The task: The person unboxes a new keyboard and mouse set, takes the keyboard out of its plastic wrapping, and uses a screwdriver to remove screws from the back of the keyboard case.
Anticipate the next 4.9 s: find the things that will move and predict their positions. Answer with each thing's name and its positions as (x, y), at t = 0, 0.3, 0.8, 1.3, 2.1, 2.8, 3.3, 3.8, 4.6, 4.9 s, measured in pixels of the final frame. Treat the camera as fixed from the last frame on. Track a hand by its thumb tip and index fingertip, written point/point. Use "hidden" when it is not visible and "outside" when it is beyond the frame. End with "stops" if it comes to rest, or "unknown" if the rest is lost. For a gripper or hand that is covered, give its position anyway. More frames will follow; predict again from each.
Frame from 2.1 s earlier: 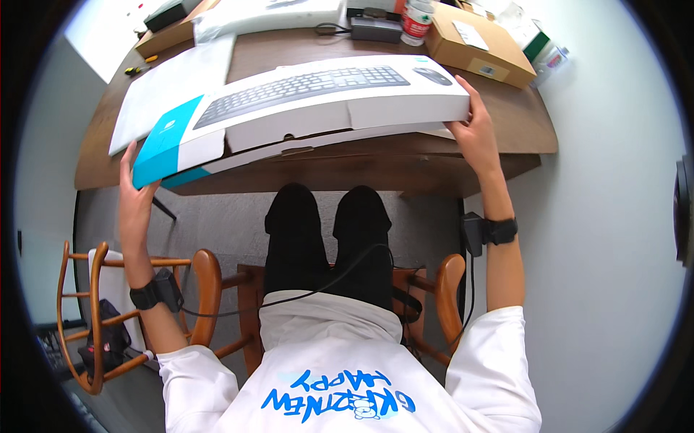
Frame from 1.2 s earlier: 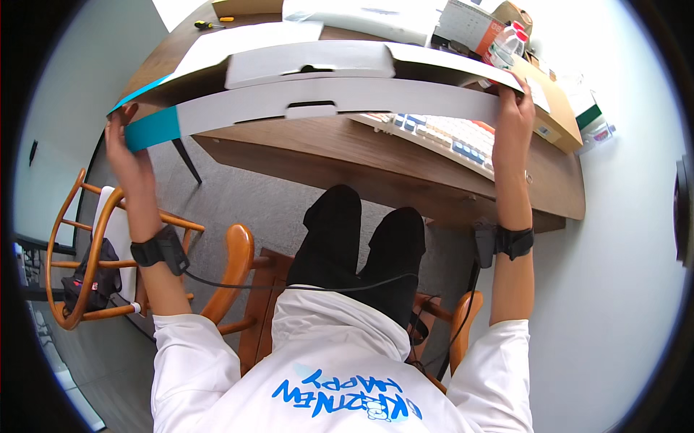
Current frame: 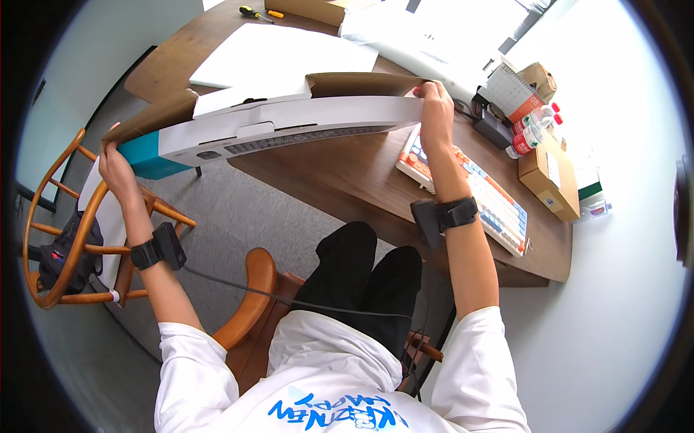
white and teal keyboard box: (266, 117) (272, 123) (271, 126) (265, 129) (267, 128) (271, 124) (272, 127) (261, 137) (249, 140) (256, 141)
left hand: (110, 140)/(117, 124) (114, 136)/(120, 130) (129, 133)/(129, 132) (122, 136)/(122, 134) (120, 131)/(121, 132) (120, 128)/(119, 128) (120, 131)/(120, 129) (119, 132)/(126, 142) (108, 146)/(118, 154) (111, 144)/(124, 163)
right hand: (427, 84)/(417, 90) (431, 81)/(420, 86) (410, 79)/(416, 55) (317, 98)/(288, 81) (345, 101)/(330, 72) (435, 108)/(432, 95) (436, 108)/(437, 98) (433, 102)/(435, 88) (432, 99)/(428, 87) (438, 98)/(434, 86)

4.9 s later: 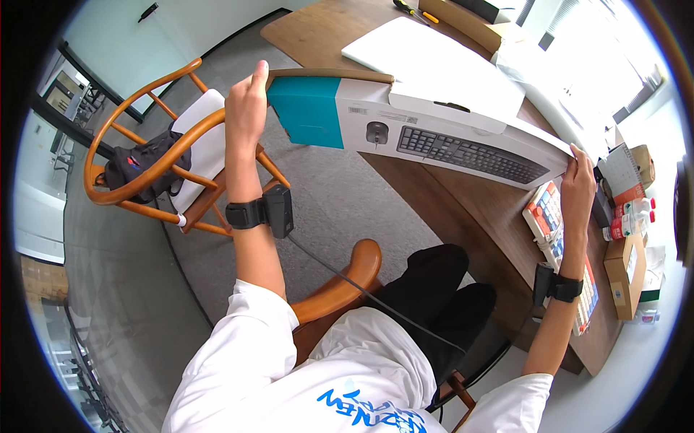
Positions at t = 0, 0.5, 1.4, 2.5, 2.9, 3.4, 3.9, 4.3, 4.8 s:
left hand: (262, 67)/(267, 93) (272, 73)/(283, 68) (389, 107)/(380, 80) (382, 98)/(384, 68) (416, 124)/(410, 103) (407, 117)/(404, 106) (410, 114)/(406, 111) (411, 114)/(417, 102) (417, 118)/(419, 106)
right hand: (575, 158)/(574, 146) (571, 160)/(569, 139) (483, 125)/(493, 109) (474, 118)/(480, 107) (474, 114)/(481, 105) (472, 114)/(480, 106) (475, 127)/(477, 109) (474, 133)/(477, 111) (475, 134)/(477, 110)

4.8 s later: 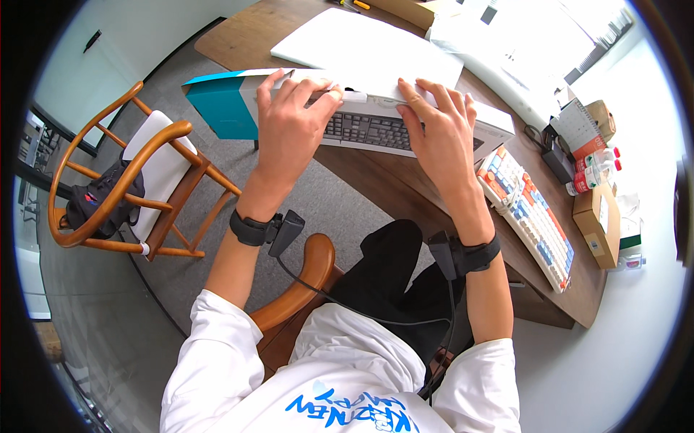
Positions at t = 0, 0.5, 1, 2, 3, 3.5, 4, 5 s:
white and teal keyboard box: (352, 113) (357, 109) (381, 97) (376, 98) (403, 87) (476, 27) (496, 30) (521, 73)
left hand: (337, 104)/(338, 91) (342, 98)/(344, 91) (346, 82)/(351, 55) (346, 95)/(358, 66) (318, 81)/(355, 59) (414, 42)/(431, 14) (409, 95)/(413, 70) (377, 14)/(387, 25)
right hand: (404, 109)/(402, 84) (407, 106)/(405, 81) (412, 100)/(410, 74) (381, 104)/(404, 80) (455, 121)/(465, 71) (538, 75)/(548, 56) (534, 69)/(540, 59) (564, 135)/(574, 121)

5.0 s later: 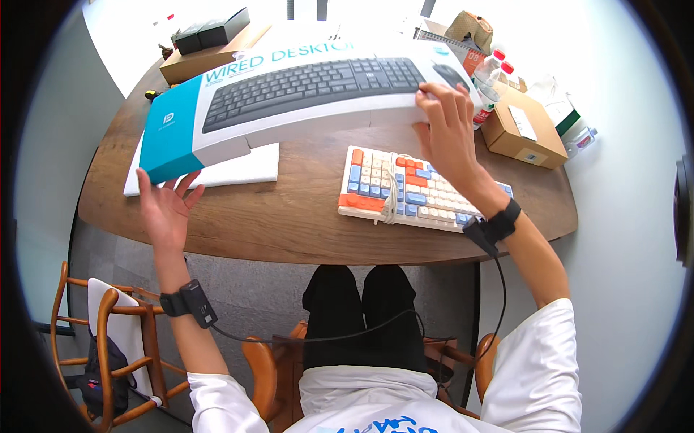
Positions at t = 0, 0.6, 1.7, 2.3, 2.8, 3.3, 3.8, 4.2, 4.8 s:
white and teal keyboard box: (309, 97) (361, 114) (395, 97) (394, 111) (396, 107) (405, 104) (394, 105) (389, 110) (389, 110)
left hand: (141, 172)/(166, 156) (208, 132)/(210, 128) (277, 105)/(270, 98) (273, 149)/(267, 112) (282, 124)/(265, 116) (283, 136)/(269, 120) (270, 141)/(262, 120) (260, 155)/(254, 128) (224, 152)/(220, 133)
right hand: (418, 119)/(418, 96) (496, 136)/(498, 126) (495, 129)/(503, 116) (499, 142)/(508, 128) (492, 143)/(511, 119) (496, 151)/(513, 130) (484, 149)/(505, 123) (496, 166)/(514, 135) (354, 268)/(334, 236)

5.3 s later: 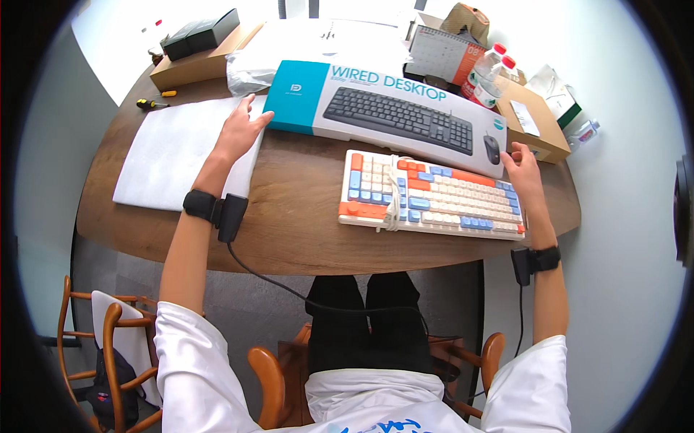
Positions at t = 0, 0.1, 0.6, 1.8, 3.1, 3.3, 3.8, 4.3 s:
left hand: (269, 114)/(250, 98) (275, 110)/(254, 93) (268, 118)/(257, 109) (284, 109)/(268, 100) (273, 103)/(264, 108) (272, 105)/(264, 110) (240, 117)/(236, 118) (193, 95)/(188, 87)
right hand: (500, 154)/(511, 143) (496, 154)/(508, 148) (491, 155)/(504, 141) (489, 142)/(507, 137) (502, 137)/(508, 142) (502, 139)/(508, 142) (509, 148)/(518, 138) (338, 278)/(324, 257)

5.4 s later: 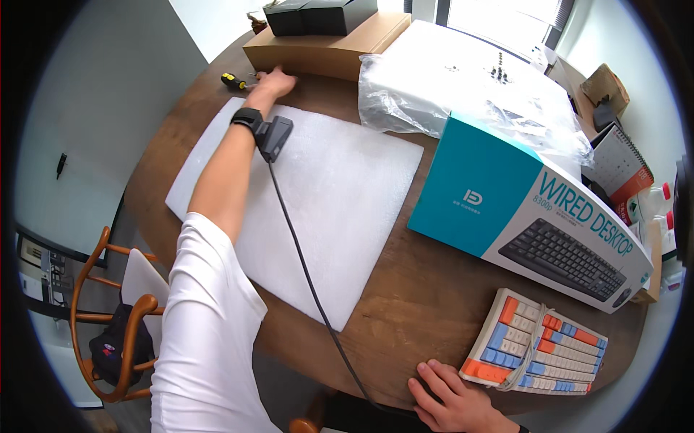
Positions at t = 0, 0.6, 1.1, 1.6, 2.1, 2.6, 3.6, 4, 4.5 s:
black and yellow screwdriver: (235, 82) (235, 82) (257, 70) (250, 71) (272, 89) (329, 285) (310, 262) (313, 291) (294, 329)
small yellow screwdriver: hidden hidden hidden hidden hidden (179, 289) (264, 304) (279, 306) (281, 333)
left hand: (306, 78)/(289, 66) (280, 83)/(277, 80) (272, 86)/(269, 84) (263, 77)/(258, 73) (239, 69)/(249, 75) (162, 234)/(207, 229) (267, 293)/(277, 275) (290, 298)/(295, 277) (290, 335)/(299, 318)
right hand: (420, 402)/(413, 377) (417, 403)/(409, 381) (419, 401)/(413, 379) (421, 399)/(417, 376) (427, 408)/(424, 391) (429, 417)/(433, 412) (528, 402)/(547, 393) (525, 407)/(542, 401) (523, 411)/(539, 406)

